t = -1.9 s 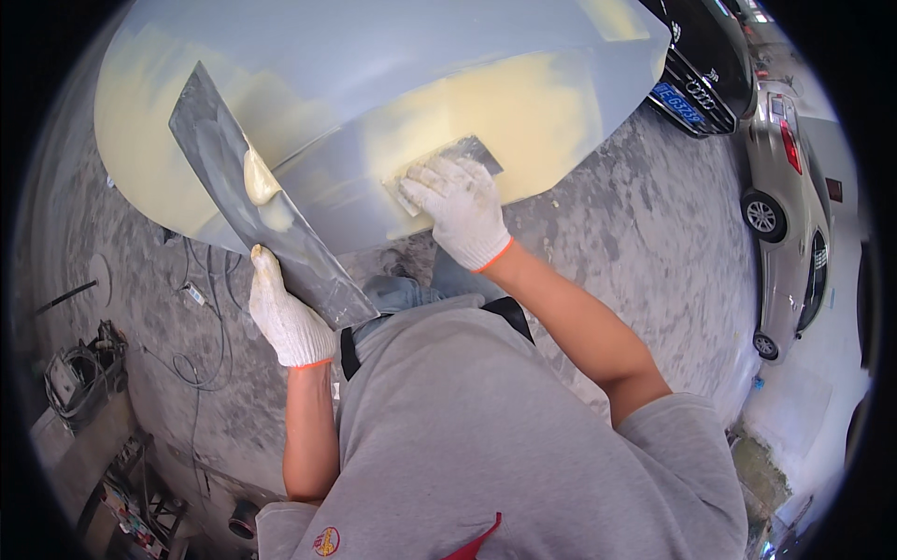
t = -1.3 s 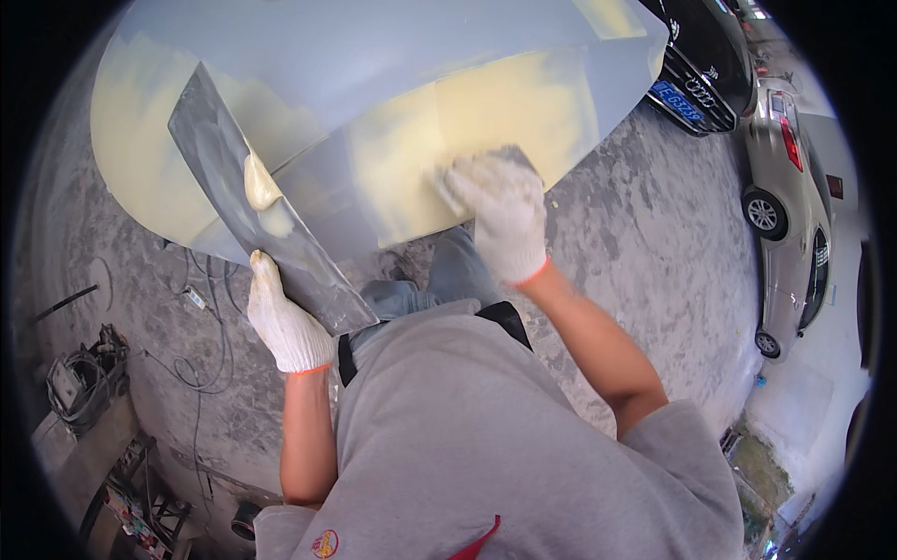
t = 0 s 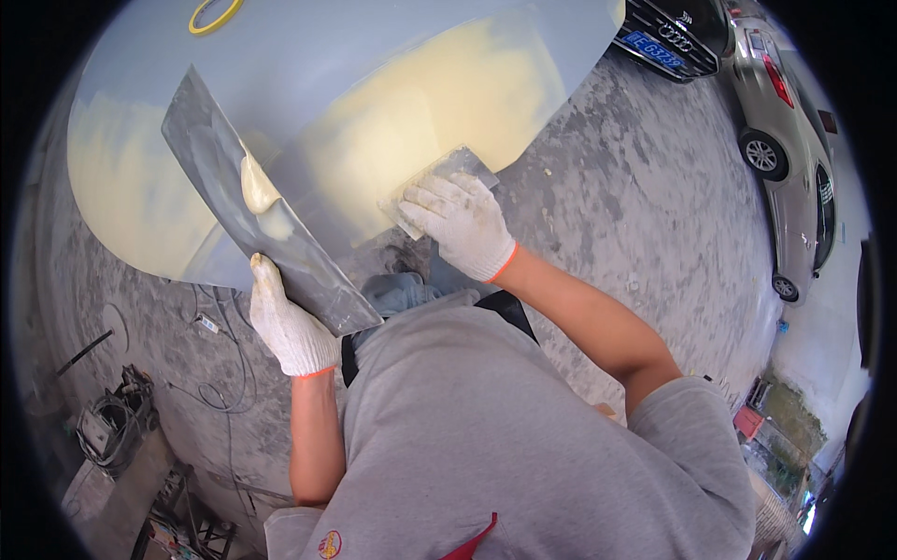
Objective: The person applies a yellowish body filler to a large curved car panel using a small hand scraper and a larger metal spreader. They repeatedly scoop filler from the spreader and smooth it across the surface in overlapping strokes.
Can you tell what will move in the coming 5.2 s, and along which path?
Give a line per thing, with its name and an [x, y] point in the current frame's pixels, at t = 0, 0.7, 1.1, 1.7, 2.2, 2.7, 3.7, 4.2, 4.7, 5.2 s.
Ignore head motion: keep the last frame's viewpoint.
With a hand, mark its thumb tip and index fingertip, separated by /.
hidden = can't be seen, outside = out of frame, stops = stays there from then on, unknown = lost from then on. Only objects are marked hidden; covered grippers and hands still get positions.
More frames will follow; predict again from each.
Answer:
large metal spreader: [255, 210] [246, 241] [246, 253] [250, 232] [253, 222] [255, 219] [281, 177] [318, 121] [159, 235] [199, 206]
small hand scraper: [440, 190] [395, 115] [395, 166] [416, 101] [421, 173] [457, 129] [466, 216] [415, 188] [452, 77] [442, 93]
left hand: [254, 253]/[277, 237] [255, 288]/[268, 271] [256, 291]/[270, 272] [258, 278]/[275, 260] [257, 269]/[273, 251] [262, 267]/[275, 249] [278, 240]/[300, 237] [337, 237]/[350, 246] [184, 301]/[190, 283] [221, 278]/[221, 265]
right hand: [433, 222]/[404, 206] [391, 136]/[361, 122] [384, 197]/[358, 186] [415, 121]/[380, 108] [408, 204]/[383, 191] [450, 144]/[420, 127] [457, 239]/[438, 218] [423, 222]/[389, 196] [450, 95]/[416, 77] [438, 110]/[408, 95]

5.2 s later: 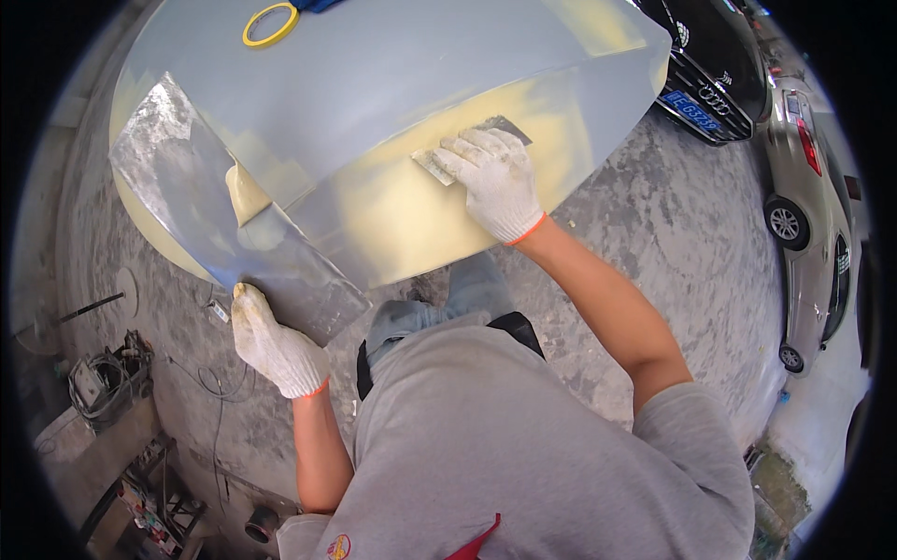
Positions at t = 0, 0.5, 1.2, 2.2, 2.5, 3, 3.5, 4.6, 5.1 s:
large metal spreader: [231, 220] [240, 221] [275, 212] [286, 202] [306, 200] [303, 211] [355, 168] [325, 211] [333, 210]
small hand scraper: [471, 150] [468, 152] [477, 269] [494, 172] [497, 224] [506, 257] [444, 239] [521, 115] [521, 124]
left hand: [242, 291]/[243, 276] [248, 295]/[251, 277] [268, 281]/[275, 267] [284, 274]/[285, 261] [295, 270]/[291, 252] [292, 279]/[299, 264] [361, 271]/[371, 289] [346, 285]/[343, 274] [347, 280]/[351, 271]
right hand: [465, 166]/[439, 148] [461, 173]/[436, 154] [465, 288]/[450, 270] [489, 190]/[463, 175] [486, 248]/[469, 228] [502, 273]/[484, 252] [453, 261]/[431, 226] [518, 133]/[495, 116] [512, 143]/[490, 126]

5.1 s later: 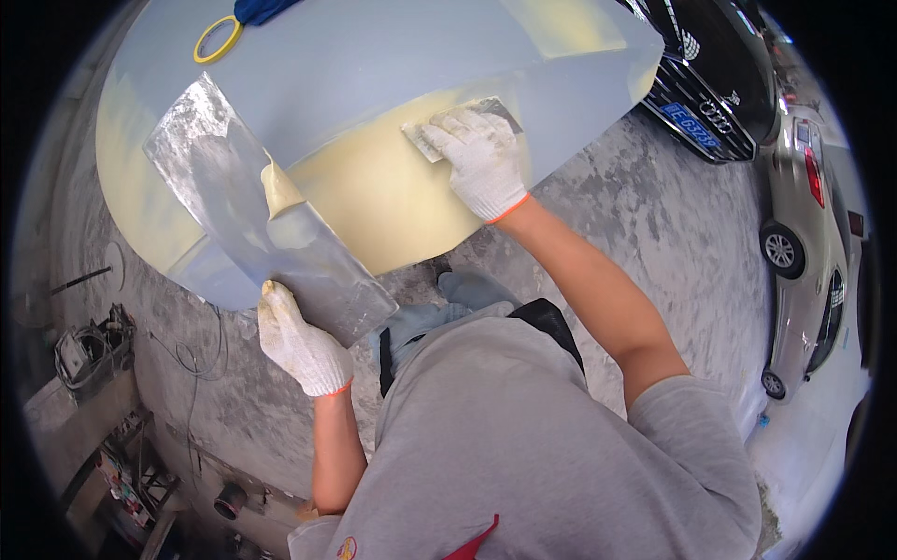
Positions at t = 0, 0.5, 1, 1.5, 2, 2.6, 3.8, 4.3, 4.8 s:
large metal spreader: [261, 220] [261, 219] [256, 227] [271, 234] [285, 201] [286, 209] [224, 279] [244, 251] [249, 271]
small hand scraper: [461, 130] [449, 216] [485, 186] [480, 110] [476, 167] [445, 258] [430, 149] [434, 276] [466, 104]
left hand: [266, 287]/[278, 276] [250, 286]/[262, 270] [244, 294]/[256, 280] [273, 302]/[286, 286] [276, 269]/[284, 254] [272, 274]/[287, 261] [233, 313]/[247, 300] [250, 289]/[258, 274] [258, 309]/[276, 304]
right hand: [450, 150]/[427, 132] [437, 238]/[415, 218] [480, 200]/[457, 176] [478, 125]/[451, 106] [466, 187]/[445, 169] [437, 279]/[420, 253] [431, 164]/[402, 144] [437, 291]/[413, 271] [472, 124]/[451, 104]

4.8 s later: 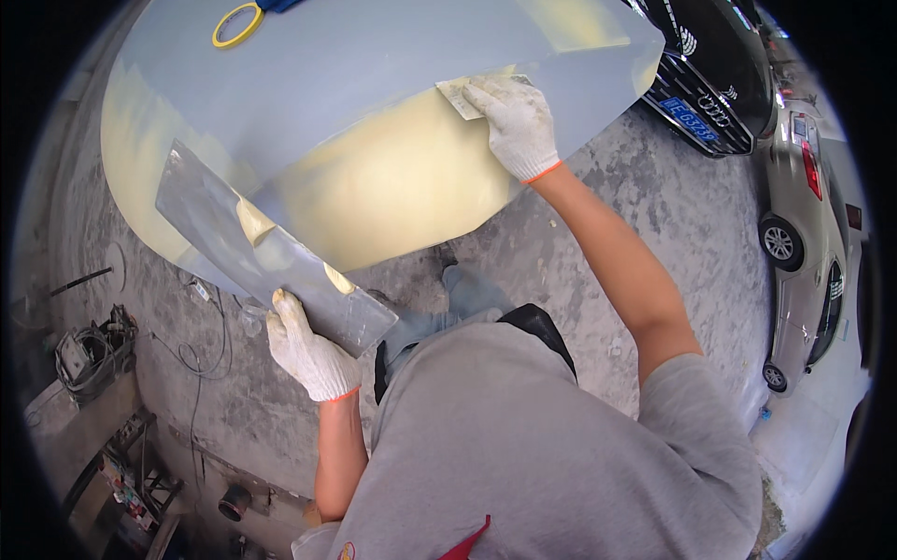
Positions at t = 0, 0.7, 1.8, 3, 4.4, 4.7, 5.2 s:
large metal spreader: [266, 255] [295, 196] [297, 206] [432, 165] [253, 179] [278, 186] [302, 171]
small hand scraper: [482, 94] [486, 237] [497, 219] [601, 233] [569, 106] [519, 90] [503, 101]
left hand: [275, 293]/[293, 289] [294, 243]/[310, 246] [306, 254]/[319, 248] [447, 275]/[441, 251] [274, 240]/[290, 231] [298, 240]/[291, 233] [316, 223]/[309, 216]
right hand: [488, 113]/[468, 93] [489, 253]/[468, 232] [491, 238]/[474, 218] [586, 249]/[623, 196] [577, 115]/[565, 94] [517, 108]/[497, 84] [500, 120]/[478, 98]

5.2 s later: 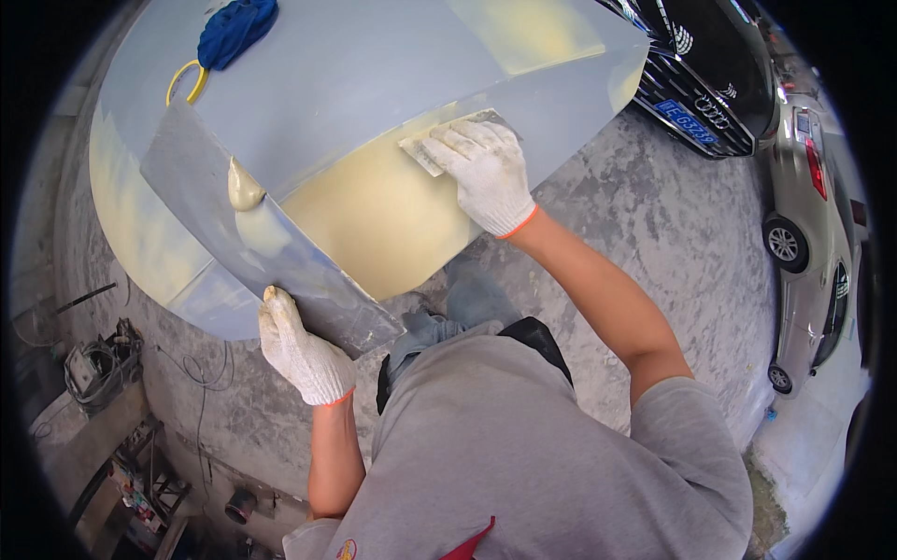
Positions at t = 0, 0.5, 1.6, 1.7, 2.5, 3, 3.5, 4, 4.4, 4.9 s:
large metal spreader: [258, 238] [261, 256] [278, 250] [279, 247] [304, 244] [332, 223] [241, 262] [255, 281] [269, 270] [268, 278]
small hand scraper: [455, 141] [455, 150] [476, 126] [472, 125] [483, 223] [456, 303] [454, 139] [445, 179] [463, 271] [474, 116]
left hand: [273, 291]/[271, 276] [278, 306]/[276, 290] [284, 301]/[294, 286] [285, 299]/[298, 285] [298, 287]/[314, 277] [337, 272]/[356, 270] [247, 292]/[259, 270] [261, 315]/[270, 294] [275, 303]/[283, 285] [277, 311]/[288, 298]
right hand: [453, 162]/[428, 142] [449, 171]/[423, 151] [472, 145]/[450, 124] [468, 142]/[447, 123] [482, 246]/[457, 228] [442, 329]/[436, 286] [455, 156]/[427, 137] [442, 200]/[413, 180] [456, 290]/[432, 274] [480, 131]/[454, 113]

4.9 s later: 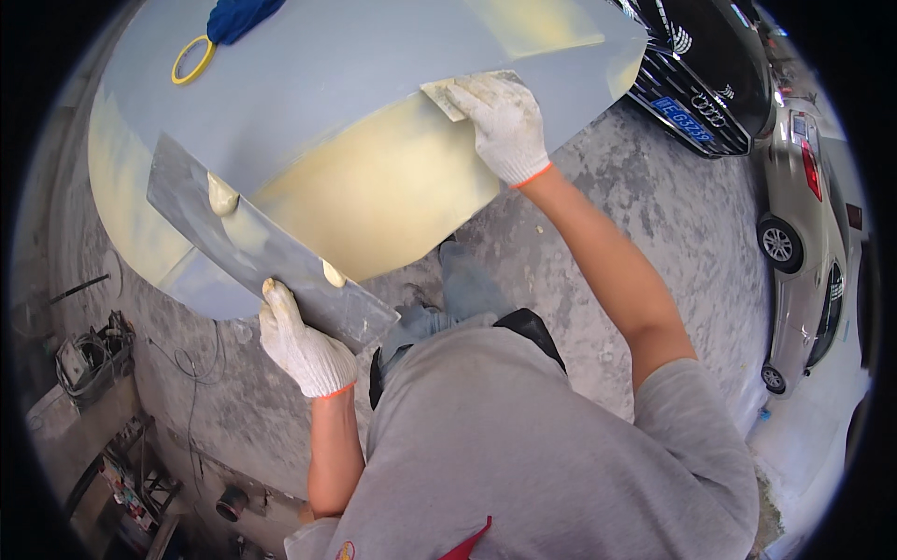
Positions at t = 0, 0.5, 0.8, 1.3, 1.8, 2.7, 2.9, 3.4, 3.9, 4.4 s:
large metal spreader: [261, 248] [277, 218] [281, 212] [276, 226] [278, 218] [515, 157] [650, 208] [666, 194] [612, 104] [623, 55]
small hand scraper: [472, 95] [469, 203] [486, 211] [483, 120] [480, 228] [594, 242] [715, 236] [709, 251] [723, 175] [685, 97]
left hand: [267, 281]/[280, 270] [279, 254]/[296, 247] [283, 250]/[294, 237] [280, 263]/[289, 249] [285, 258]/[303, 251] [547, 326]/[538, 316] [599, 315]/[585, 310] [651, 269]/[632, 268] [621, 155]/[597, 162] [651, 125]/[626, 128]
right hand: [478, 109]/[453, 91] [470, 227]/[448, 206] [491, 233]/[464, 213] [494, 131]/[465, 116] [498, 238]/[477, 221] [644, 220]/[635, 185] [750, 235]/[741, 201] [699, 276]/[702, 243] [729, 183]/[724, 163] [689, 120]/[684, 94]

